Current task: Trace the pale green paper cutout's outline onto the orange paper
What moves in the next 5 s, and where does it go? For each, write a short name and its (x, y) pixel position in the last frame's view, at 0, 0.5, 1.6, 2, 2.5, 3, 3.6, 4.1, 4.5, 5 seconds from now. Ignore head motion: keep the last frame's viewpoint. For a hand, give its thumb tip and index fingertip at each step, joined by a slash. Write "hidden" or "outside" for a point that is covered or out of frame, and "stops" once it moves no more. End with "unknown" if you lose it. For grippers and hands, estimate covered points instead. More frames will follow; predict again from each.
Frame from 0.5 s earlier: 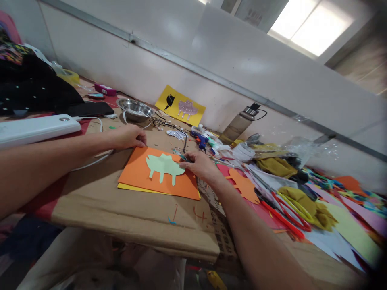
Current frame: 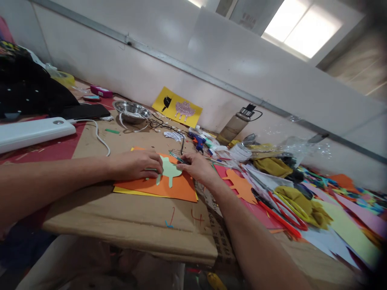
teal pen: (178, 158) (184, 153) (175, 158) (174, 158) (177, 156) (183, 154) (177, 159) (173, 170) stops
left hand: (160, 175)/(161, 179) (162, 176)/(161, 180) (154, 157)/(153, 152) (154, 157)/(152, 152) (153, 156)/(152, 152) (157, 153)/(158, 159) (157, 173)/(158, 175) (154, 174)/(153, 166) (151, 190)/(161, 171) (159, 171)/(159, 176)
right hand: (176, 166)/(176, 166) (179, 159)/(179, 160) (171, 169)/(171, 165) (171, 169)/(171, 165) (174, 164)/(174, 163) (177, 158)/(176, 161) (174, 165)/(170, 165) (171, 176)/(167, 172) (170, 179)/(168, 172) (169, 180)/(168, 172)

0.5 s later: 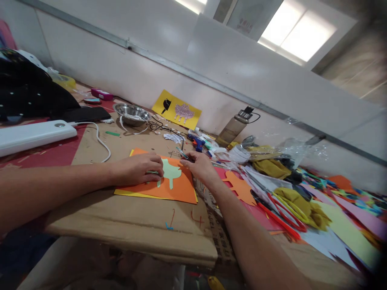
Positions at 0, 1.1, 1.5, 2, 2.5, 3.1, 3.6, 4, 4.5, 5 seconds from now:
teal pen: (184, 155) (175, 160) (175, 160) (177, 158) (183, 156) (177, 161) (173, 172) (172, 170) (173, 171) (206, 149)
left hand: (163, 178)/(162, 182) (154, 159)/(153, 154) (154, 159)/(152, 154) (154, 158)/(152, 154) (157, 156)/(159, 161) (157, 175)/(159, 177) (154, 176)/(154, 168) (152, 192)/(161, 173) (160, 173)/(160, 178) (162, 176)/(162, 176)
right hand: (179, 161)/(179, 162) (171, 171)/(171, 167) (172, 171)/(171, 167) (174, 166)/(174, 165) (177, 160)/(176, 163) (174, 167)/(170, 167) (172, 178)/(167, 174) (170, 181)/(168, 174) (169, 182)/(168, 174) (201, 139)/(189, 151)

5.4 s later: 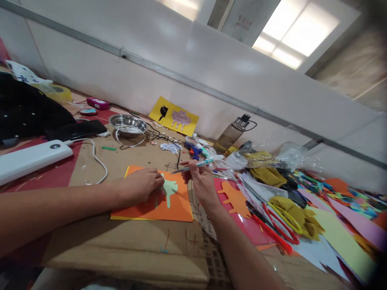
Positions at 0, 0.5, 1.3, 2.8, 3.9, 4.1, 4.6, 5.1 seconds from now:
teal pen: (193, 166) (189, 166) (186, 169) (183, 171) stops
right hand: (186, 160)/(179, 168) (174, 161)/(177, 167) (172, 167)/(173, 171) (171, 170)/(171, 174) stops

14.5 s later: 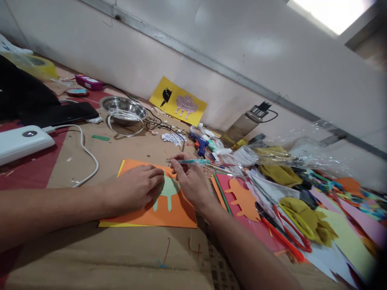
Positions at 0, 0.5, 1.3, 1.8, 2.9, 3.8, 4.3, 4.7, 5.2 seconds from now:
teal pen: (190, 161) (188, 166) (186, 168) stops
left hand: (161, 186)/(162, 187) (161, 191)/(163, 186) (159, 193)/(163, 184) (160, 193)/(163, 184) (160, 192)/(163, 185) (161, 193)/(164, 184) (159, 192)/(161, 187) (160, 196)/(160, 186) (160, 195)/(161, 185)
right hand: (172, 159)/(171, 164) (171, 163)/(173, 168) (171, 165)/(171, 172) (171, 165)/(172, 171) (170, 165)/(172, 171) (168, 165)/(170, 170) stops

